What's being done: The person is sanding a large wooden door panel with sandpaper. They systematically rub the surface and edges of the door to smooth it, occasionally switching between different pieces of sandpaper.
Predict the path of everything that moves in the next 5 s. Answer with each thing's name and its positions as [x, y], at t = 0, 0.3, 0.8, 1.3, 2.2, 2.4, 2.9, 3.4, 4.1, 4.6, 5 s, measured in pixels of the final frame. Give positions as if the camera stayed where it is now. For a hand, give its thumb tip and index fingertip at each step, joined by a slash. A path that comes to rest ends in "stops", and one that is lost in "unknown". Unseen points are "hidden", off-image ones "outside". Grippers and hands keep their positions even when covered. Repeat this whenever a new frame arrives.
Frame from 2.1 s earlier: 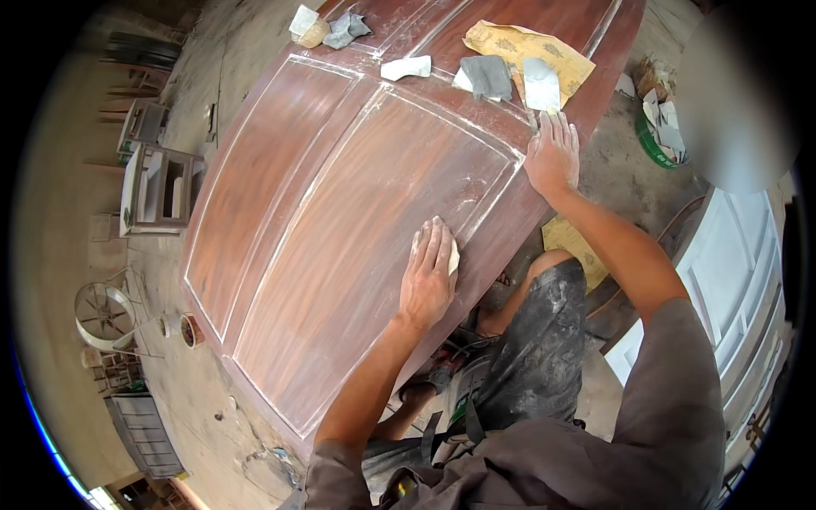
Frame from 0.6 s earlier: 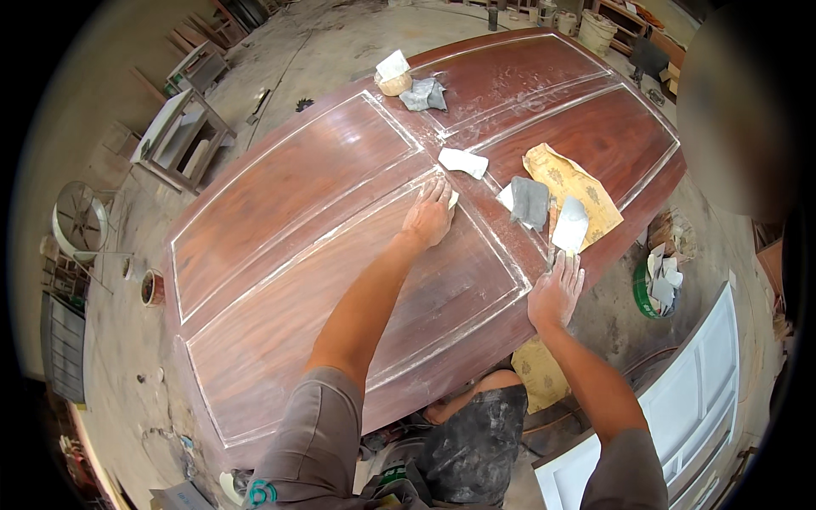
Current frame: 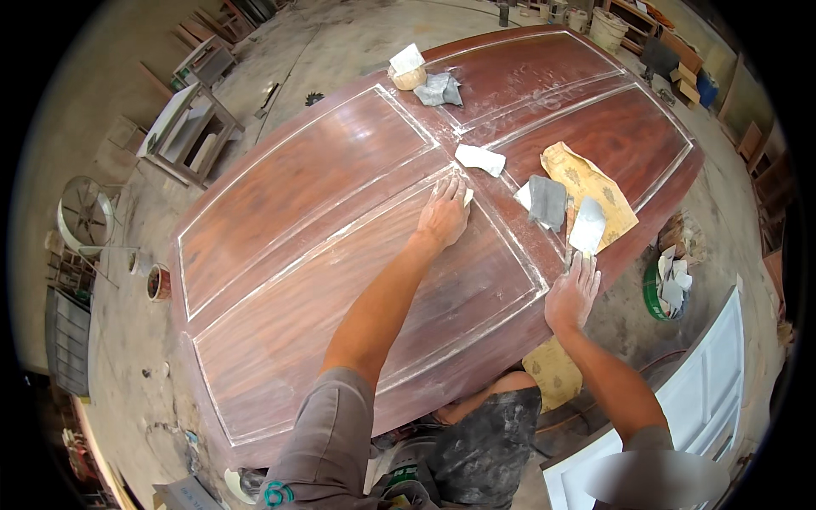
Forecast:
folded pale sandpaper piece: [467, 198] [458, 197] [456, 207] [469, 214] [440, 265] [474, 242] [481, 256] [302, 286] [289, 287] [294, 285] [297, 287]
left hand: [465, 204]/[461, 182] [457, 202]/[449, 179] [453, 215]/[445, 188] [467, 221]/[456, 195] [438, 272]/[431, 243] [471, 251]/[470, 221] [477, 266]/[477, 234] [305, 285]/[295, 262] [294, 292]/[289, 269] [301, 294]/[295, 271] [304, 295]/[295, 271]
right hand: [564, 278]/[582, 254] [566, 278]/[582, 254] [567, 277]/[584, 253] [566, 277]/[584, 252] [569, 279]/[587, 255] [563, 277]/[582, 253] [567, 274]/[583, 251] [563, 259]/[576, 229] [322, 208]/[329, 183] [309, 224]/[315, 197] [337, 186]/[349, 162]

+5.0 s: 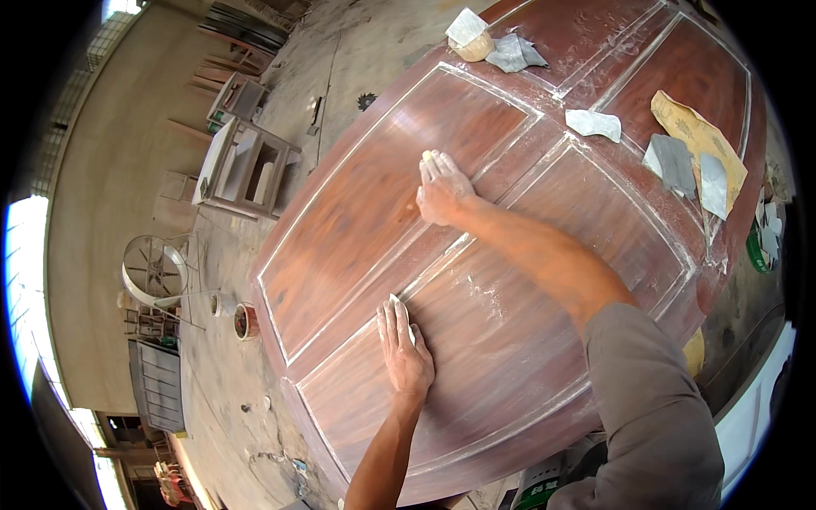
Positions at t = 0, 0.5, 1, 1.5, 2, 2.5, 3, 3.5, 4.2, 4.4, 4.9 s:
folded pale sandpaper piece: [404, 320] [403, 318] [398, 320] [393, 320] [397, 321] [398, 320] [400, 318] [416, 308] [418, 307] [404, 310] [541, 450]
left hand: [414, 327]/[398, 302] [413, 327]/[396, 300] [406, 328]/[392, 303] [403, 331]/[389, 306] [405, 331]/[390, 305] [408, 330]/[392, 304] [410, 328]/[392, 303] [425, 321]/[398, 295] [423, 326]/[402, 297] [410, 326]/[392, 302] [537, 455]/[533, 449]
right hand: [421, 191]/[426, 160] [422, 182]/[429, 152] [435, 163]/[446, 133] [453, 141]/[463, 114] [453, 133]/[462, 106] [463, 131]/[471, 106] [460, 154]/[464, 125] [481, 152]/[474, 126] [514, 176]/[514, 142] [585, 298]/[565, 268] [550, 444]/[550, 439]

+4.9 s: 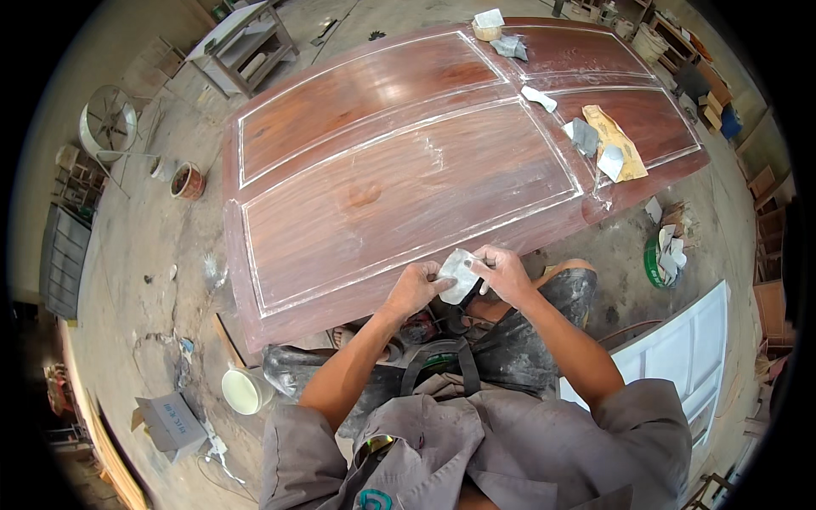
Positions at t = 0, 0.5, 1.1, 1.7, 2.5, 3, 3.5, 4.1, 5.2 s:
folded pale sandpaper piece: [458, 275] [422, 294] [449, 145] [285, 207] [296, 204] [498, 134] [295, 221] [534, 141] [561, 153]
left hand: [453, 281]/[449, 281] [405, 302]/[403, 311] [251, 301]/[252, 309] [246, 306]/[251, 314] [245, 299]/[251, 310] [238, 301]/[242, 310] [245, 303]/[250, 315] [239, 300]/[241, 309] [241, 299]/[241, 309]
right hand: [468, 261]/[467, 264] [432, 275]/[407, 286] [446, 163]/[442, 137] [287, 224]/[284, 198] [297, 225]/[294, 197] [480, 151]/[485, 131] [300, 242]/[297, 214] [521, 156]/[526, 137] [545, 164]/[555, 150]

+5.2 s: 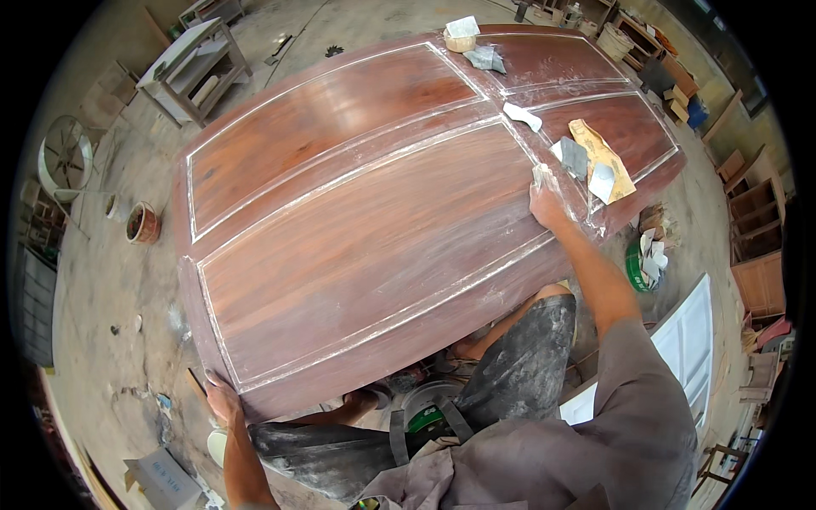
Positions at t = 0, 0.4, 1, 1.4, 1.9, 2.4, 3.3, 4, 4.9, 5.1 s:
folded pale sandpaper piece: [541, 177] [260, 315] [540, 195] [287, 323] [430, 252] [550, 215] [246, 363] [247, 372] [507, 270] [572, 236]
right hand: [524, 191]/[533, 174] [272, 339]/[261, 304] [518, 214]/[525, 192] [303, 348]/[288, 314] [426, 285]/[422, 251] [524, 237]/[532, 212] [269, 385]/[250, 359] [270, 393]/[249, 366] [513, 291]/[516, 261] [556, 254]/[563, 232]

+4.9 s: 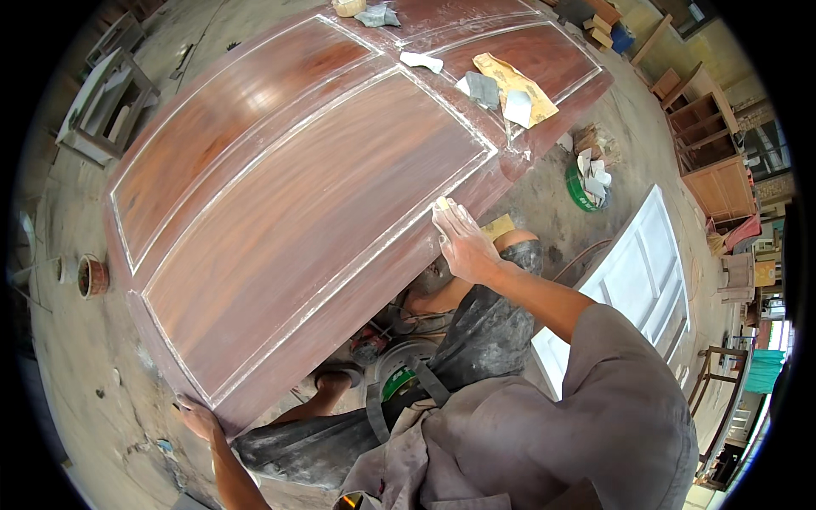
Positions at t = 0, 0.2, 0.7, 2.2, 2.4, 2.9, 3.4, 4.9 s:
folded pale sandpaper piece: [441, 212] [504, 165] [327, 322] [254, 395] [364, 297] [194, 369] [183, 354] [140, 285]
left hand: [180, 394]/[181, 397] [180, 391]/[182, 394] [180, 390]/[182, 392] [226, 455]/[226, 449] [256, 463]/[249, 454] stops
right hand: [452, 231]/[448, 201] [491, 186]/[495, 163] [349, 353]/[336, 317] [287, 401]/[254, 393] [391, 324]/[347, 307] [225, 376]/[200, 375] [213, 364]/[190, 360] [158, 297]/[143, 288]

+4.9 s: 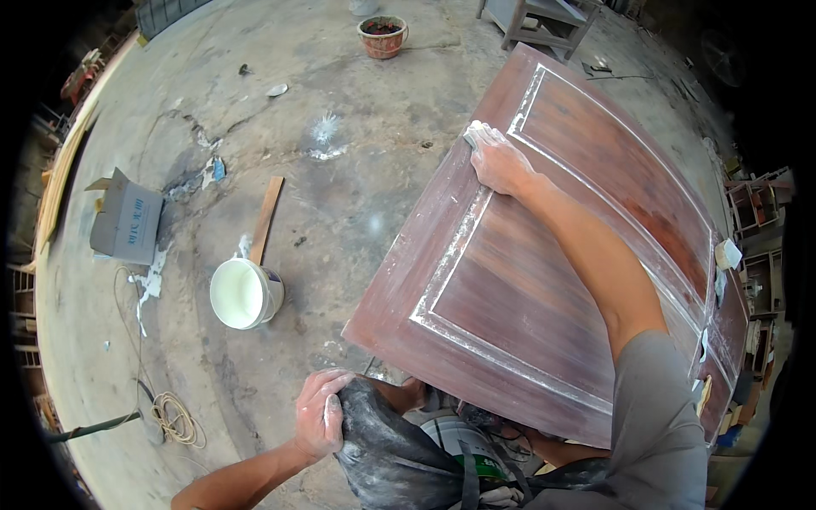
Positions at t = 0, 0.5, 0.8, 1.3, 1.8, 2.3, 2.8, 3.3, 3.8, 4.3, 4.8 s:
folded pale sandpaper piece: [474, 134] [451, 158] [466, 136] [423, 211] [367, 308] [354, 329] [347, 338] [583, 430] [682, 344] [581, 233] [490, 168]
left hand: [337, 396]/[348, 378] [334, 398]/[344, 379] [336, 400]/[346, 380] [331, 400]/[341, 379] [331, 397]/[342, 376] [334, 397]/[342, 377] [322, 395]/[328, 376] [329, 360]/[329, 341] [347, 249]/[332, 264] [351, 259]/[340, 276] [361, 260]/[351, 278]
right hand: [470, 167]/[468, 139] [453, 192]/[445, 162] [460, 172]/[452, 144] [424, 269]/[406, 229] [399, 329]/[374, 296] [380, 371]/[358, 331] [372, 363]/[356, 329] [570, 452]/[587, 429] [673, 355]/[683, 340] [574, 254]/[579, 234] [485, 186]/[490, 171]

